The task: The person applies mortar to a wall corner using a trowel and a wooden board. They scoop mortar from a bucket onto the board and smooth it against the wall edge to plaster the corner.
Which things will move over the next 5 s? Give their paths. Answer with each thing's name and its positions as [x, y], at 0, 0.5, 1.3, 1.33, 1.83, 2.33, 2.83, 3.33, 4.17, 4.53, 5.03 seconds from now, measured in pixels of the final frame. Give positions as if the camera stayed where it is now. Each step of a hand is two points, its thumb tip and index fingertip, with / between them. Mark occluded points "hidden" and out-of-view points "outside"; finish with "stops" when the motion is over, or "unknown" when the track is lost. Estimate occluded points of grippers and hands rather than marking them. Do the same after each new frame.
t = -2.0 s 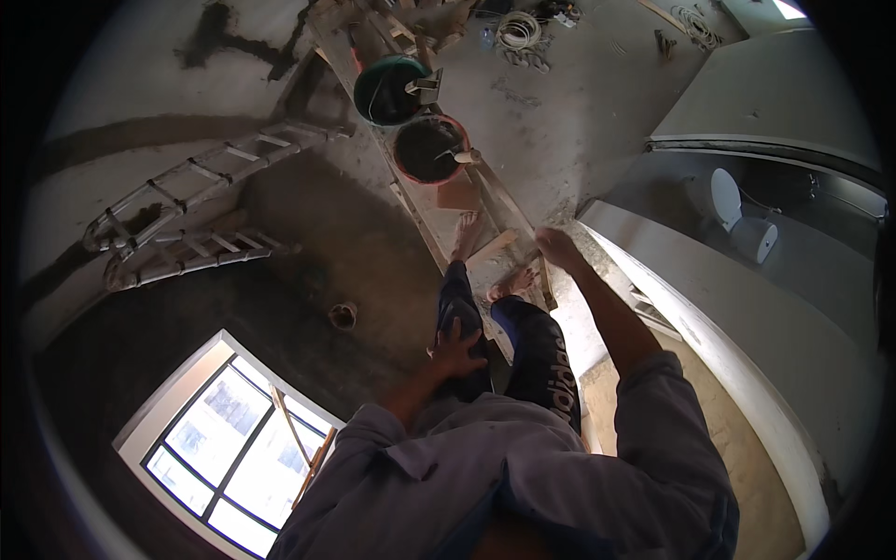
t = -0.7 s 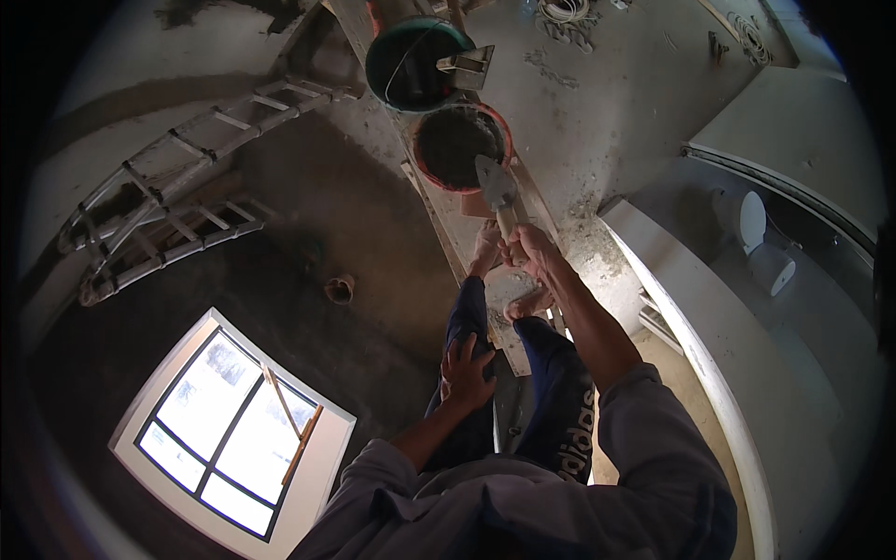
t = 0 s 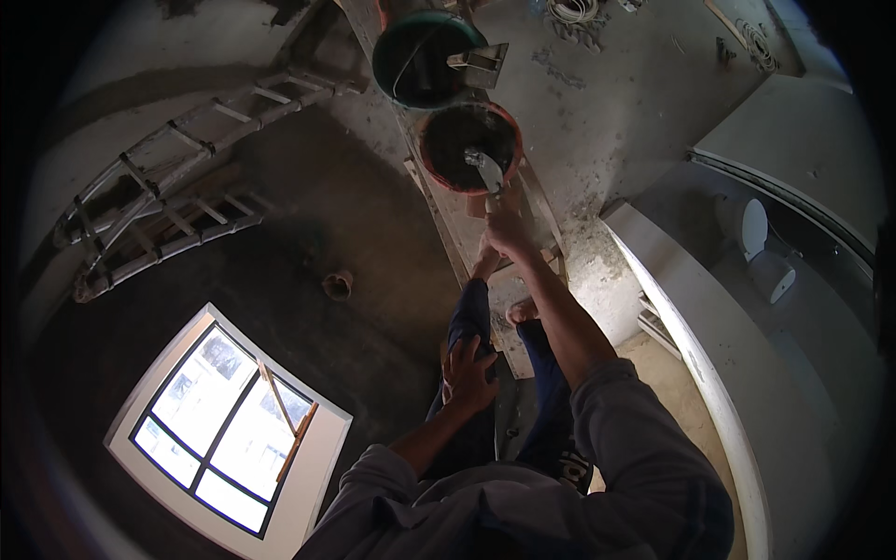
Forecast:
pointed steel trowel with wooden handle: [489, 175] [478, 167] [499, 171] [504, 168] [532, 188] [540, 218] [547, 182] [553, 178] [569, 225] [592, 228] [650, 218]
narrow wooden board: [547, 255] [547, 255] [547, 255] [547, 255] [547, 255] [547, 255] [547, 255] [547, 255] [504, 272] [533, 286] [564, 263]
mortar-stained plastering float: [482, 63] [482, 63] [482, 63] [482, 63] [482, 63] [464, 69] [415, 132] [434, 114] [432, 84] [404, 81] [450, 81]
left hand: [494, 382]/[494, 356] [494, 384]/[492, 359] [489, 380]/[488, 354] [488, 377]/[487, 351] [440, 74]/[438, 75] [452, 52]/[444, 57] [397, 122]/[402, 120] [414, 112]/[404, 100] [448, 120]/[425, 91] [416, 76]/[404, 68] [482, 86]/[481, 62]
right hand: [482, 215]/[496, 203] [476, 210]/[485, 178] [498, 227]/[500, 217] [501, 229]/[503, 220] [531, 250]/[532, 246] [543, 289]/[548, 271] [539, 237]/[550, 221] [548, 229]/[553, 212] [542, 256]/[549, 249] [565, 267]/[571, 264] [603, 263]/[611, 263]

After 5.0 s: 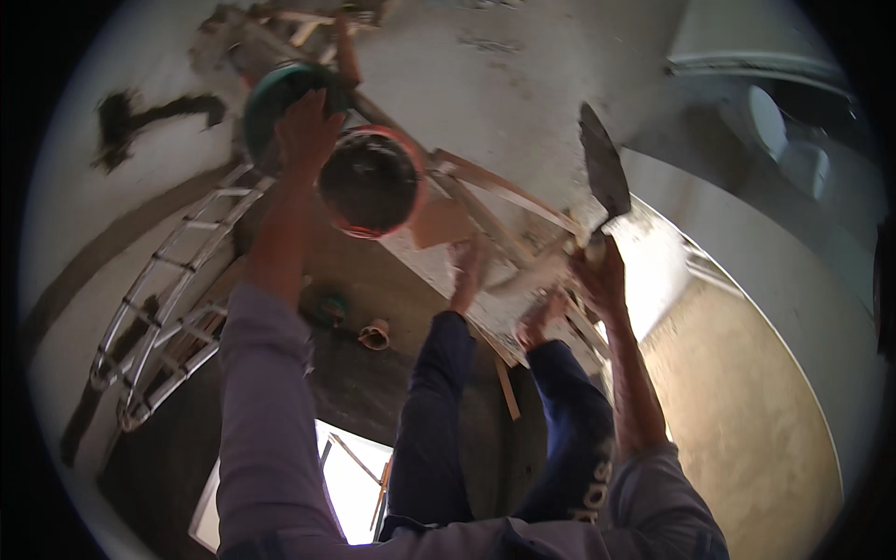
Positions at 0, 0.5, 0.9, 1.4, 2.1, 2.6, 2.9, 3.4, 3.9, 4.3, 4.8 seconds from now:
pointed steel trowel with wooden handle: [606, 179] hidden hidden hidden hidden hidden hidden hidden outside outside outside
mortar-stained plastering float: [287, 146] [213, 160] hidden hidden hidden hidden hidden hidden hidden hidden hidden
left hand: [346, 120]/[333, 96] [597, 339]/[656, 335] [762, 378]/[789, 277] unknown
right hand: [577, 260]/[590, 255] [773, 382]/[808, 353] unknown

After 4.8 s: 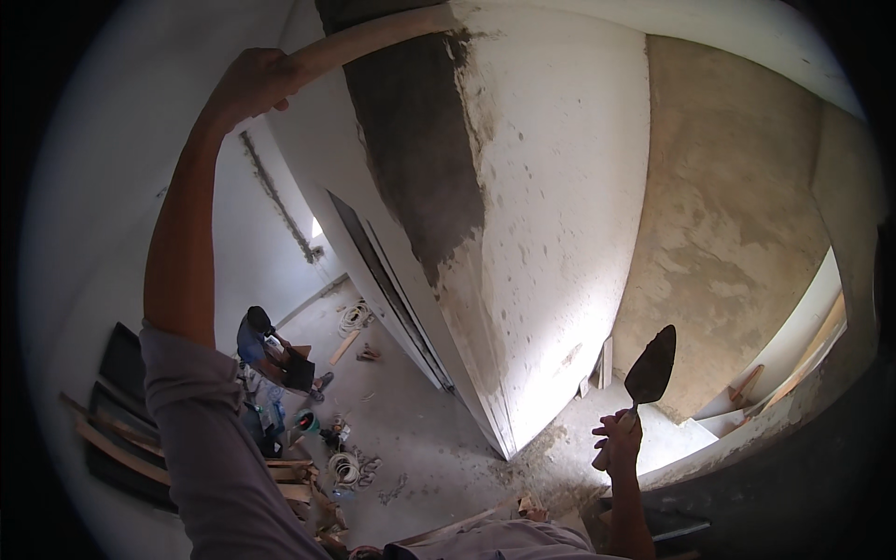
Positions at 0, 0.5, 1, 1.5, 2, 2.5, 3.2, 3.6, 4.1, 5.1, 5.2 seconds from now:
pointed steel trowel with wooden handle: [648, 375] [637, 364] [631, 364] [644, 372] [632, 362] [636, 399] [655, 403] [642, 376] [636, 384] [637, 379] [634, 376]
left hand: [301, 72]/[290, 81] [303, 51]/[288, 66] [304, 54]/[287, 67] [284, 60]/[270, 74] [307, 48]/[294, 60] [292, 57]/[279, 69] [281, 62]/[271, 69] [310, 53]/[296, 62] [282, 61]/[269, 68] [300, 51]/[289, 58] [301, 52]/[292, 58]
right hand: [609, 420]/[618, 416] [604, 409]/[612, 405] [600, 412]/[609, 406] [613, 416]/[622, 411] [603, 410]/[611, 405] [599, 441]/[609, 436] [620, 443]/[629, 438] [612, 421]/[621, 414] [607, 428]/[616, 422] [611, 423]/[618, 416] [607, 421]/[615, 414]

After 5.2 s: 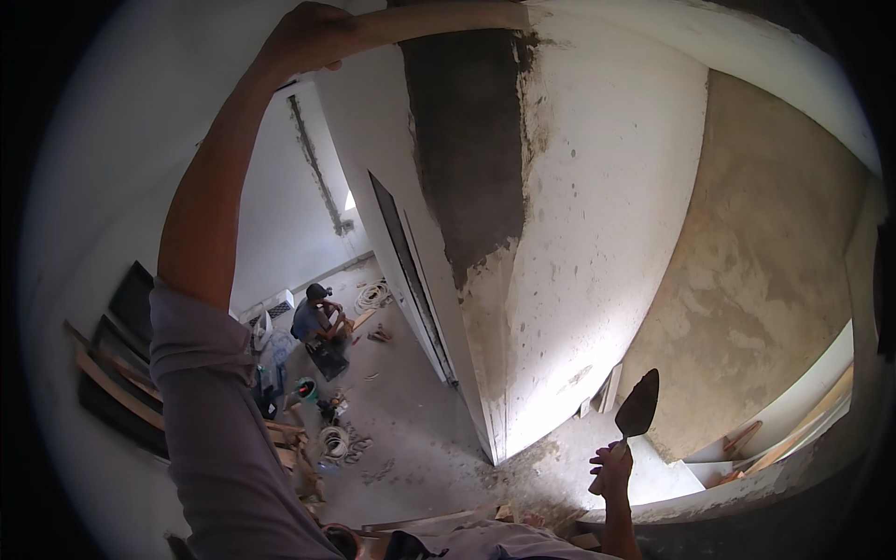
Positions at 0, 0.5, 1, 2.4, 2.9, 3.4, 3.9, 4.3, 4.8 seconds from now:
pointed steel trowel with wooden handle: [636, 413] [637, 436] [640, 427] [641, 432] [633, 415] [617, 411] [629, 424] [614, 401] [607, 414]
narrow wooden board: [417, 20] [408, 21] [417, 20] [419, 20] [422, 19] [388, 25] [391, 26] [389, 25] [385, 36]
left hand: [359, 29]/[348, 33] [343, 27]/[331, 38] [360, 26]/[346, 36] [358, 25]/[343, 33] [371, 19]/[357, 31] [335, 31]/[326, 41] [328, 35]/[319, 46] [328, 34]/[321, 44] [317, 39]/[312, 48]
right hand: [600, 452]/[610, 446] [598, 469]/[608, 464] [604, 463]/[614, 458] [608, 472]/[617, 465] [603, 458]/[612, 451] [590, 456]/[599, 448] [601, 465]/[610, 458] [591, 448]/[599, 439] [587, 464]/[595, 454]

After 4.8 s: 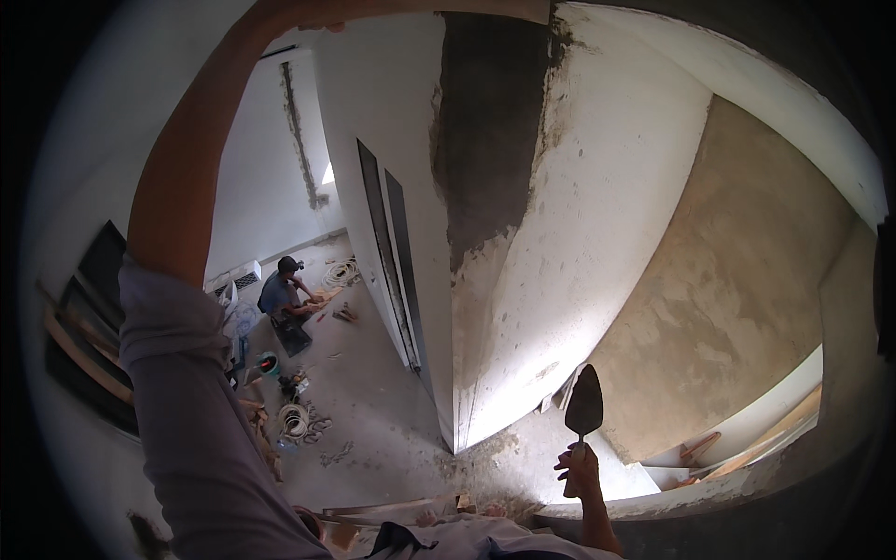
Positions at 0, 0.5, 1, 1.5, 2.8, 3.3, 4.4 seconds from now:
pointed steel trowel with wooden handle: [584, 410] [581, 415] [541, 161] [477, 36] [423, 301] [465, 391] [463, 343]
narrow wooden board: [434, 4] [308, 65] [369, 415] [397, 466] [355, 399] [373, 376] [358, 332]
left hand: outside/[354, 2] [226, 109]/[224, 103] [342, 448]/[344, 445] [370, 492]/[372, 491] [345, 437]/[357, 427] [356, 423]/[368, 393] [368, 414]/[357, 371]
right hand: [562, 457]/[570, 449] [559, 463]/[567, 454] [547, 280]/[549, 268] [487, 97]/[497, 109] [469, 364]/[460, 364] [507, 423]/[496, 430] [510, 390]/[495, 366]

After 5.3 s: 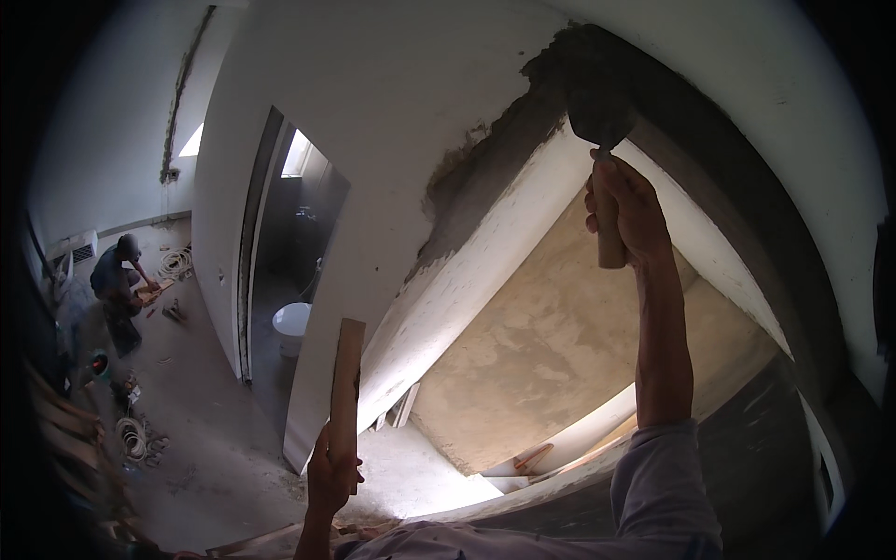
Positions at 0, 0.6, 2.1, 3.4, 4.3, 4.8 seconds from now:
pointed steel trowel with wooden handle: [601, 115] [609, 132] [560, 93] [482, 446] [463, 441] [466, 456]
narrow wooden board: [344, 399] [321, 416] [325, 425] [536, 67] [530, 59] [525, 53]
left hand: [349, 451]/[333, 424] [329, 460]/[316, 438] [326, 475]/[310, 450] [527, 51]/[501, 40] [519, 38]/[503, 22] [508, 26]/[488, 8]
right hand: [600, 162]/[587, 172] [571, 167]/[564, 169] [526, 104]/[521, 110] [478, 477]/[476, 481] [464, 471]/[464, 472] [467, 485]/[466, 490]

